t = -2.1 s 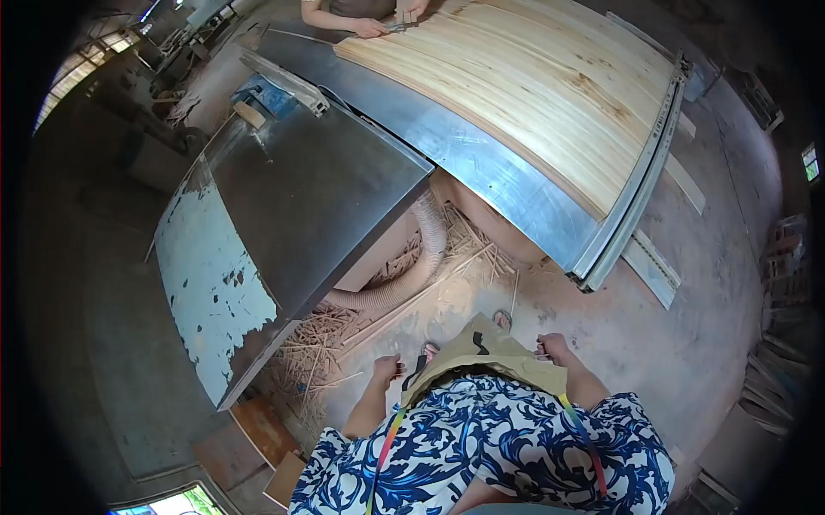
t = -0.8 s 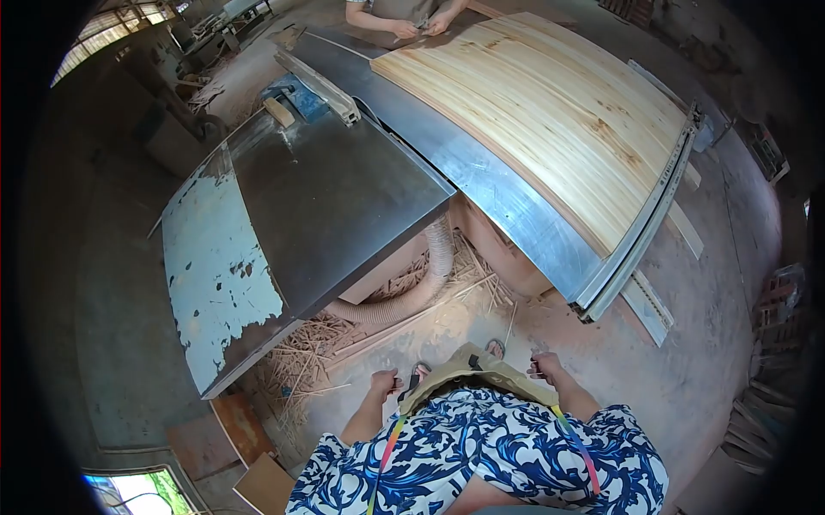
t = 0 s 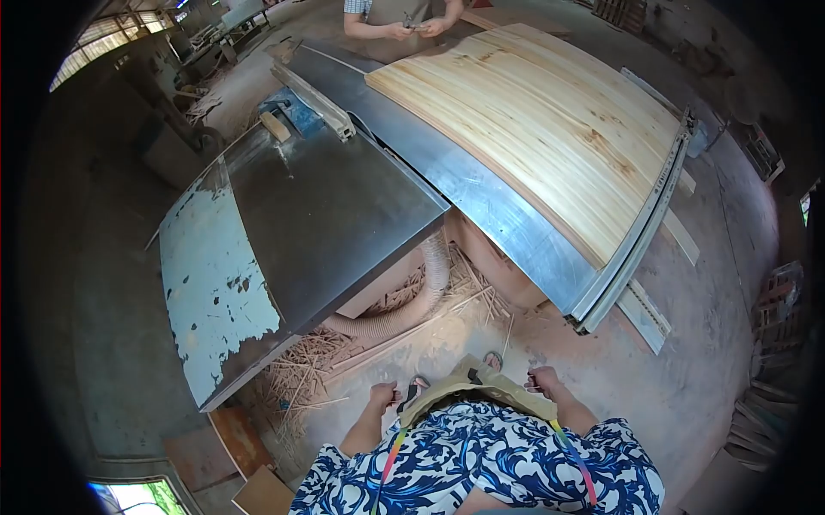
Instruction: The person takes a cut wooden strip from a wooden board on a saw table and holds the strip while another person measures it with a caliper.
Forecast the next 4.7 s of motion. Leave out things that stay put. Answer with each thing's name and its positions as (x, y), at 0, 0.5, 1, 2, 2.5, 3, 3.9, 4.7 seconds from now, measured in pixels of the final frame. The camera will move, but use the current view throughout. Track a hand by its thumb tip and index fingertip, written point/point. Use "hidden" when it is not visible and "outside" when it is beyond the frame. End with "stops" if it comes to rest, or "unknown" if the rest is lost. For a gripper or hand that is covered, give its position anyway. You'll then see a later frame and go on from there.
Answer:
left hand: (403, 381)/(404, 387) (407, 371)/(408, 376) (423, 346)/(424, 355) (405, 378)/(408, 383) (405, 378)/(409, 381) (410, 375)/(415, 378) (407, 377)/(413, 380) (390, 389)/(391, 392)
right hand: (537, 370)/(537, 374) (540, 368)/(542, 370) (547, 354)/(546, 355) (540, 374)/(541, 379) (537, 389)/(540, 394) (541, 390)/(542, 396) (540, 380)/(540, 383) (531, 366)/(529, 369)

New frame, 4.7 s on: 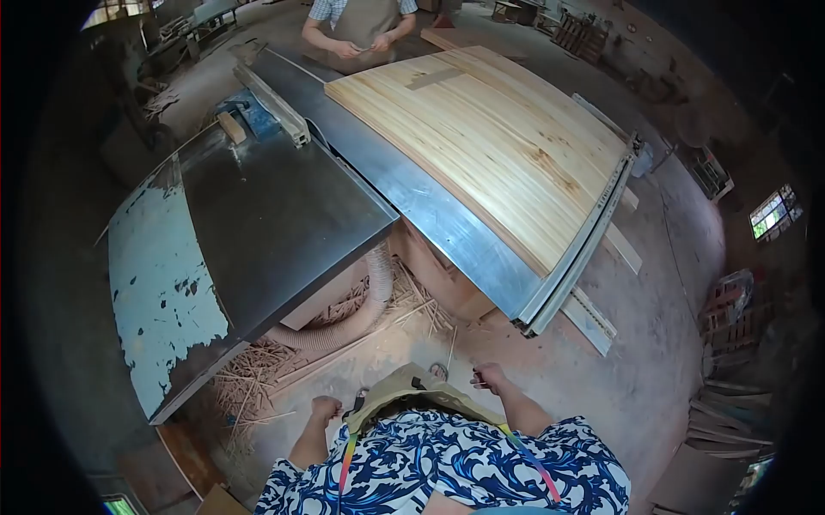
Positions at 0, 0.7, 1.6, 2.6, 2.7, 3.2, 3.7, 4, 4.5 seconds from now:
left hand: (345, 399)/(346, 403) (251, 259)/(242, 264) (264, 236)/(258, 243) (335, 409)/(332, 414) (331, 412)/(328, 418) (358, 381)/(356, 386) (350, 408)/(349, 411) (353, 391)/(351, 395) (346, 402)/(345, 406)
right hand: (484, 368)/(482, 372) (475, 370)/(474, 373) (481, 368)/(481, 372) (486, 381)/(487, 385) (485, 381)/(486, 386) (484, 371)/(483, 374) (487, 388)/(490, 394) (486, 378)/(486, 383) (486, 381)/(487, 386)

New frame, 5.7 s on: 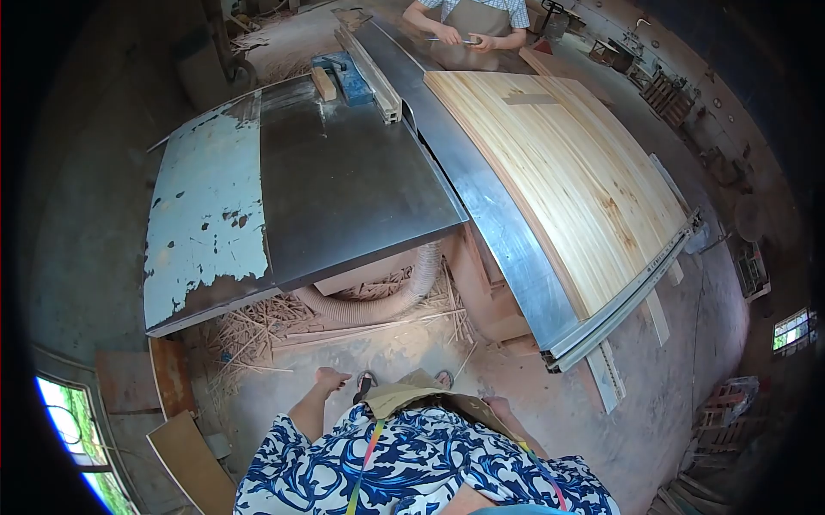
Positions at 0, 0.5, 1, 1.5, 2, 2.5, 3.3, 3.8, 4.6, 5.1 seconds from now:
left hand: (357, 375)/(351, 382) (357, 380)/(350, 388) (356, 378)/(350, 387) (368, 367)/(363, 373) (385, 364)/(378, 366) (372, 370)/(367, 375) (402, 351)/(395, 354) (387, 373)/(379, 375) (370, 380)/(366, 383) (388, 364)/(381, 363)
right hand: (491, 398)/(489, 401) (489, 398)/(487, 400) (490, 386)/(490, 391) (498, 382)/(498, 384) (506, 386)/(506, 389) (503, 391)/(503, 397) (516, 393)/(515, 398) (515, 379)/(514, 380) (500, 404)/(499, 409) (501, 415)/(498, 419)

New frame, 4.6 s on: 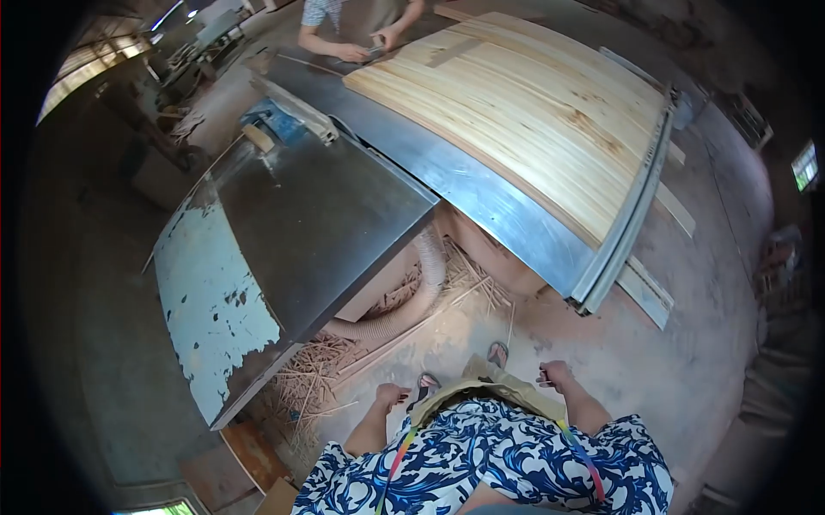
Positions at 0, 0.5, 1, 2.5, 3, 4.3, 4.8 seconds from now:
left hand: (416, 391)/(414, 395) (422, 372)/(415, 374) (424, 366)/(417, 370) (413, 388)/(411, 397) (410, 389)/(411, 402) (427, 440)/(421, 440) (399, 395)/(400, 402)
right hand: (548, 366)/(548, 371) (553, 376)/(552, 380) (548, 369)/(549, 372) (548, 360)/(547, 362) (546, 358)/(550, 355) (495, 331)/(496, 326) (531, 347)/(528, 351)

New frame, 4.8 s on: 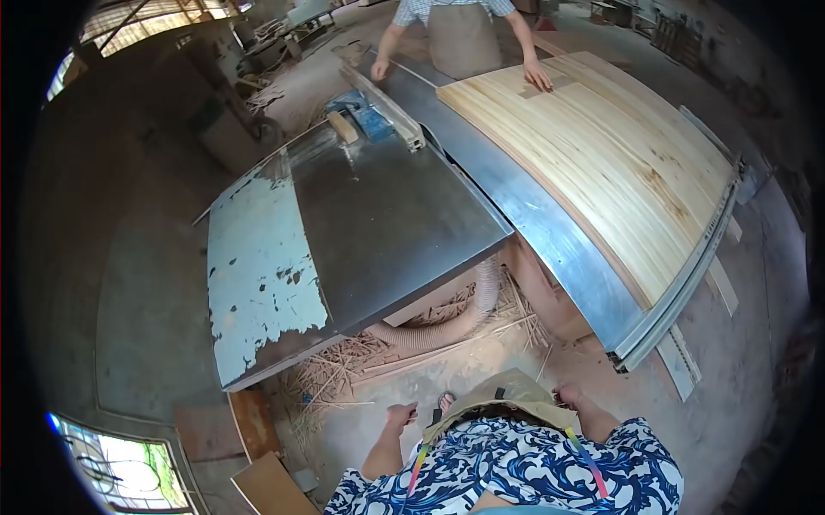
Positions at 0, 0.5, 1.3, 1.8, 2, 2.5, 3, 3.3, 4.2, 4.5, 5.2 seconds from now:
left hand: (423, 405)/(422, 412) (431, 399)/(428, 405) (426, 415)/(423, 421) (425, 413)/(423, 419) (426, 413)/(424, 419) (427, 418)/(426, 425) (424, 419)/(423, 426) (422, 422)/(421, 427) (427, 425)/(424, 431) (425, 430)/(419, 433) (509, 405)/(503, 406)
right hand: (561, 390)/(557, 393) (563, 393)/(559, 395) (554, 382)/(551, 385) (554, 383)/(552, 386) (555, 385)/(553, 388) (553, 386)/(550, 389) (549, 384)/(545, 388) (547, 385)/(544, 389) (551, 394)/(547, 396) (555, 408)/(554, 411) outside

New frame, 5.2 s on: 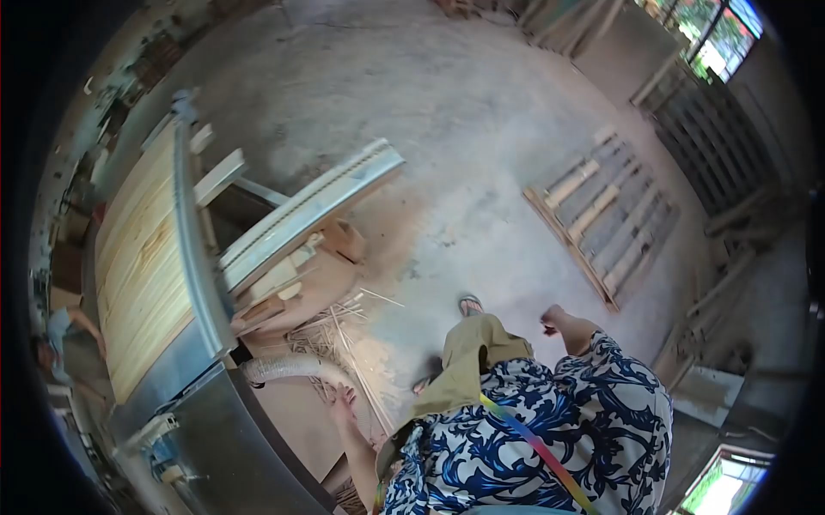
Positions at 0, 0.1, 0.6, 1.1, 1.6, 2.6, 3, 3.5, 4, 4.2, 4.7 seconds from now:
left hand: (348, 389)/(354, 391) (375, 389)/(383, 390) (424, 365)/(428, 376) (444, 397)/(449, 403) (439, 402)/(444, 404) (429, 402)/(433, 406) (444, 407)/(448, 411) (438, 404)/(443, 408) (446, 406)/(450, 410) stops
right hand: (546, 320)/(549, 322) (533, 311)/(538, 315) (543, 269)/(547, 264) (520, 261)/(520, 262) (473, 274)/(472, 276) (508, 278)/(509, 280) (522, 284)/(523, 282) (509, 281)/(512, 284) (510, 280)/(513, 281) (505, 275)/(507, 278) (505, 273)/(506, 276)

